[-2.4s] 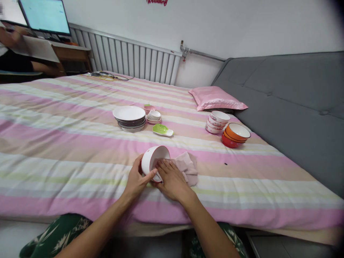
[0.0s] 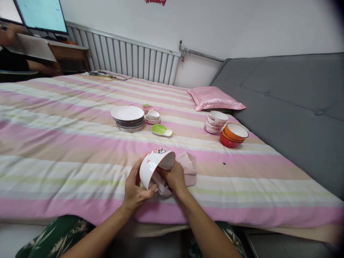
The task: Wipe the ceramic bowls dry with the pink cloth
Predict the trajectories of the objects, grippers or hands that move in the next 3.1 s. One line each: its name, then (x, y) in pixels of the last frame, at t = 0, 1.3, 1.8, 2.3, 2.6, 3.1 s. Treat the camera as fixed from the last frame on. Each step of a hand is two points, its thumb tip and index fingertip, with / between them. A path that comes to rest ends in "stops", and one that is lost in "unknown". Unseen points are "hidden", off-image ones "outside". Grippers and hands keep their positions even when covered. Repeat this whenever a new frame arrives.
pink cloth: (180, 171) (165, 184) (172, 179) (171, 179) (173, 177) (173, 177)
left hand: (157, 181)/(144, 158) (153, 177)/(155, 160) (159, 182)/(157, 161) (153, 174)/(152, 162) (150, 169)/(152, 163) (153, 174)/(151, 159)
right hand: (158, 167)/(161, 161) (169, 164)/(163, 159) (170, 160)/(171, 158) (168, 161)/(174, 151) (164, 164)/(167, 153) (165, 164)/(163, 158)

